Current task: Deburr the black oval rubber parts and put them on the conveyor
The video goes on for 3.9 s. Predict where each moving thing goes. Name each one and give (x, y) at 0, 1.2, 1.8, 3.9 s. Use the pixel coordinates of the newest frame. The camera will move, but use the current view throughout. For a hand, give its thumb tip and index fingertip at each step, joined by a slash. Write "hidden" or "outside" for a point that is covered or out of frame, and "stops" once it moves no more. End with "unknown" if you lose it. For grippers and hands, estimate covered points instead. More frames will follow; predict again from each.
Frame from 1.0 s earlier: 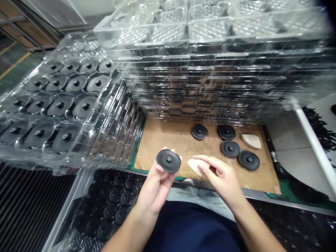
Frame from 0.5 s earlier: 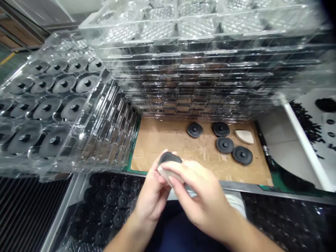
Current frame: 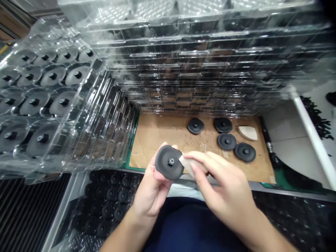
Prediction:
black oval rubber part: (170, 162) (169, 165) (178, 171) (167, 188)
cream wedge-shaped sponge: (187, 165) (175, 177) (197, 166) (154, 171)
left hand: (163, 168)/(164, 146) (173, 174)/(165, 148) (179, 176)/(173, 151) (164, 182)/(176, 160)
right hand: (191, 176)/(181, 167) (178, 176)/(163, 172) (199, 175)/(188, 159) (172, 171)/(154, 173)

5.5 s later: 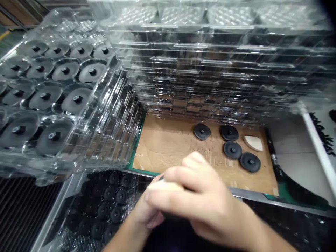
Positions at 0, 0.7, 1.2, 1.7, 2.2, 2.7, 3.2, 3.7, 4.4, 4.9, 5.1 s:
black oval rubber part: (167, 198) (163, 177) (167, 184) outside outside hidden hidden hidden hidden hidden hidden
cream wedge-shaped sponge: (155, 186) (175, 154) stops
black oval rubber part: hidden hidden hidden hidden hidden hidden hidden outside (212, 173) (189, 176) (184, 184)
left hand: (159, 189)/(181, 173) (164, 193)/(133, 152) (170, 194)/(170, 173) outside/(88, 250) outside (168, 186)/(170, 175) unknown
right hand: (173, 186)/(157, 191) (184, 170)/(176, 164) (176, 187)/(174, 184) (176, 189)/(179, 190) (175, 189)/(180, 189) (283, 143)/(268, 133) unknown

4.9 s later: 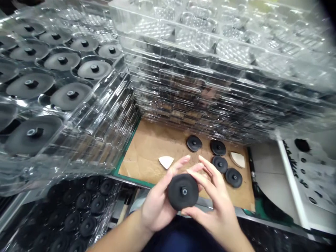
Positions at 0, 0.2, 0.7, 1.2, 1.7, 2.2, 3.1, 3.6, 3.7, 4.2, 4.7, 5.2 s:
cream wedge-shaped sponge: (166, 162) (166, 162) (166, 162) (165, 171) (167, 192) (183, 170) (191, 173) (197, 173) (194, 181) (194, 170) (191, 193) (190, 183)
black oval rubber part: (183, 192) (177, 199) (158, 178) (148, 169) (169, 180) (185, 182) (183, 163) (184, 168) (184, 169) (180, 168) (179, 166) (182, 174)
left hand: (171, 165)/(189, 159) (167, 173)/(187, 185) (151, 176)/(164, 169) (141, 171)/(147, 160) (176, 187)/(172, 164) (189, 193)/(183, 166) (176, 164)/(174, 151) (183, 175)/(174, 155) (182, 177)/(173, 156) (177, 175)/(170, 155) (176, 171)/(171, 155) (183, 181)/(172, 158)
right hand: (181, 210)/(188, 173) (179, 219)/(175, 178) (177, 171)/(175, 161) (165, 175)/(159, 173) (170, 191)/(158, 178) (193, 192)/(182, 177) (189, 176)/(189, 169) (192, 186)/(185, 176) (192, 185)/(186, 175) (190, 182)/(183, 172) (197, 176)/(187, 183) (191, 184)/(180, 183)

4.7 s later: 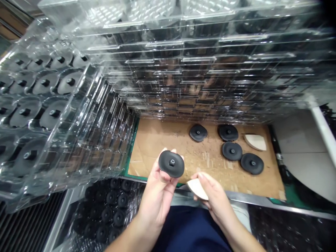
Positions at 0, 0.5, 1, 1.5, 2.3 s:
cream wedge-shaped sponge: (197, 188) (186, 185) (215, 182) (173, 188) (188, 182)
black oval rubber part: (171, 164) (174, 171) (177, 179) (177, 193) (185, 204)
left hand: (168, 170)/(168, 151) (177, 179)/(168, 154) (179, 189)/(174, 156) (181, 201)/(181, 175) (173, 218)/(188, 177)
right hand: (201, 169)/(193, 176) (183, 183)/(171, 183) (212, 170)/(206, 166) (184, 196)/(167, 187) (194, 175)/(177, 172)

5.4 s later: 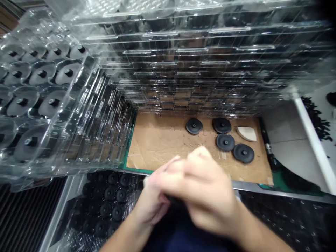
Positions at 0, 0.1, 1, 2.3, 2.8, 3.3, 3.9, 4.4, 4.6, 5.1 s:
cream wedge-shaped sponge: (149, 182) (185, 147) (156, 184) (172, 187) (192, 208) (168, 189) (198, 188) (189, 185) (185, 184) (176, 181)
black oval rubber part: hidden (171, 175) hidden hidden (178, 185) (179, 181) (181, 193) (187, 215) (178, 200) (177, 198)
right hand: (180, 171)/(161, 177) (188, 152)/(177, 151) (170, 184)/(156, 173) (192, 186)/(173, 199) (203, 201)/(188, 196) (187, 202)/(172, 190) (207, 191)/(193, 183) (188, 200)/(167, 205) (194, 168)/(187, 164) (185, 188)/(164, 186)

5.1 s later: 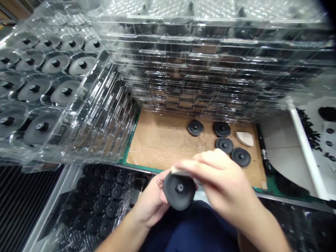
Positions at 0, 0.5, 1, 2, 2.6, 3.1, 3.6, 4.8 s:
cream wedge-shaped sponge: (180, 172) (190, 166) (197, 161) (176, 161) (197, 173) (190, 171) (176, 167) (172, 182)
black oval rubber part: (179, 189) (176, 185) (172, 175) (176, 184) (177, 185) (181, 194) hidden (181, 173)
left hand: (177, 198)/(191, 171) (174, 191)/(183, 164) (172, 187)/(171, 156) (177, 188)/(181, 168) (162, 191)/(184, 164) (178, 201)/(193, 176) unknown
right hand: (189, 179)/(168, 177) (188, 173)/(168, 173) (196, 164)/(190, 157) (189, 161)/(170, 165) (197, 172)/(191, 167) (189, 181)/(170, 184) (189, 173)/(171, 172) (193, 191)/(179, 176)

